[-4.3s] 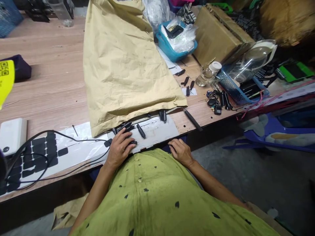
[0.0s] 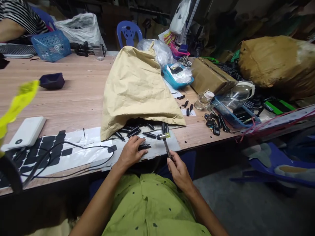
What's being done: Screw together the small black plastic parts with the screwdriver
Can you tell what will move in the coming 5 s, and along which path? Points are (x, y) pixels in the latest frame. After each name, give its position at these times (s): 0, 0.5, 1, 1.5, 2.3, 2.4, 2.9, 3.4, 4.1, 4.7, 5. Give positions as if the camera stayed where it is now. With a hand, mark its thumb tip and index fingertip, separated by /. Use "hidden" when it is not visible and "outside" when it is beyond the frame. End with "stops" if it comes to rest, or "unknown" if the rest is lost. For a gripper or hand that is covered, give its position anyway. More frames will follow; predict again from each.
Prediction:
small mallet with yellow tip: hidden (161, 150) (159, 148) (165, 142) (166, 141) (167, 141) (165, 141) (162, 144) (156, 148) (169, 139) (168, 139)
black plastic part: (150, 135) (150, 135) (150, 135) (150, 135) (150, 135) (150, 135) (148, 140) (147, 141) (144, 141) (149, 160) (142, 168)
left hand: (145, 148)/(146, 142) (148, 145)/(148, 142) (147, 146)/(148, 142) (149, 147)/(148, 144) (153, 169)/(157, 166) (154, 159)/(158, 155) (146, 142)/(147, 140) (146, 142)/(147, 140) (146, 142)/(147, 140) (152, 160)/(153, 157) (147, 171)/(147, 170)

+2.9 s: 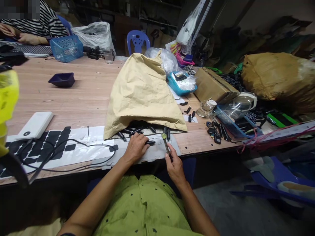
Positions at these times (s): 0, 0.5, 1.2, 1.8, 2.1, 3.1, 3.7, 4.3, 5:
small mallet with yellow tip: (166, 146) (163, 148) (158, 152) (171, 143) (170, 143) (168, 144) (169, 145) (160, 148) (166, 144)
black plastic part: (150, 142) (149, 143) (147, 143) (152, 161) (142, 171) hidden hidden hidden hidden
left hand: (147, 145)/(148, 143) (147, 145)/(148, 143) (147, 145)/(148, 143) (152, 163)/(154, 160) (146, 174)/(145, 174) (121, 139)/(124, 138) (149, 143)/(150, 140) (149, 143)/(150, 141) (147, 141)/(148, 139)

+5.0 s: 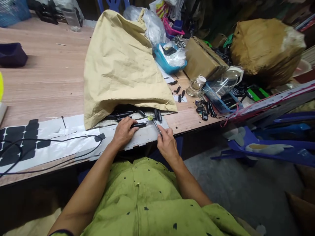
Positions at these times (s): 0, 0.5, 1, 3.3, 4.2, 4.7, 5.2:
small mallet with yellow tip: (156, 127) (152, 127) (152, 128) (150, 130) (152, 129) stops
black plastic part: hidden hidden hidden hidden hidden (122, 118) (135, 128)
left hand: (136, 126)/(137, 124) (137, 152)/(140, 151) (137, 152)/(139, 152) (137, 128)/(139, 124) (135, 157)/(139, 154) (118, 118)/(120, 115) (135, 129)/(135, 127)
right hand: (158, 135)/(155, 125) (156, 136)/(152, 126) (156, 136)/(153, 127) (154, 138)/(149, 130) (157, 137)/(153, 129) stops

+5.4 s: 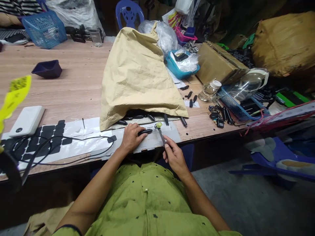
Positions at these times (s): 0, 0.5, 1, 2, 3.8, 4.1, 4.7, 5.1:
left hand: (146, 133)/(146, 130) (146, 133)/(147, 130) (147, 133)/(147, 130) (143, 139)/(145, 136) (144, 132)/(145, 130) stops

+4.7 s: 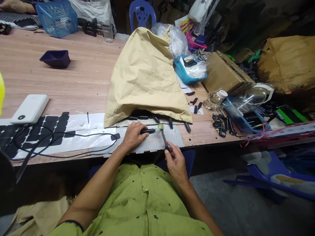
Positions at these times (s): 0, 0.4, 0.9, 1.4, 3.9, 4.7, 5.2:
left hand: (147, 133)/(147, 130) (148, 134)/(148, 134) (152, 162)/(154, 157) (128, 118)/(129, 116) (148, 132)/(150, 130) (147, 162)/(151, 158) (141, 119)/(141, 117)

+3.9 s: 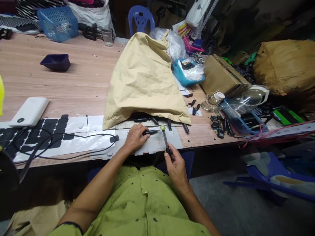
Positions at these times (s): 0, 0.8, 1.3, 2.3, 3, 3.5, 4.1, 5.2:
small mallet with yellow tip: hidden (167, 141) (167, 141) (167, 141) (159, 144) (170, 141) (168, 139) (166, 139)
black plastic part: hidden hidden (141, 119) (150, 134) (148, 134) (150, 135) (153, 151) hidden
left hand: (148, 134)/(149, 132) (147, 164)/(151, 160) (140, 121)/(140, 119) (149, 136)/(150, 134) (149, 136)/(151, 134) (151, 137)/(151, 135) (153, 156)/(153, 153) (151, 122)/(153, 123)

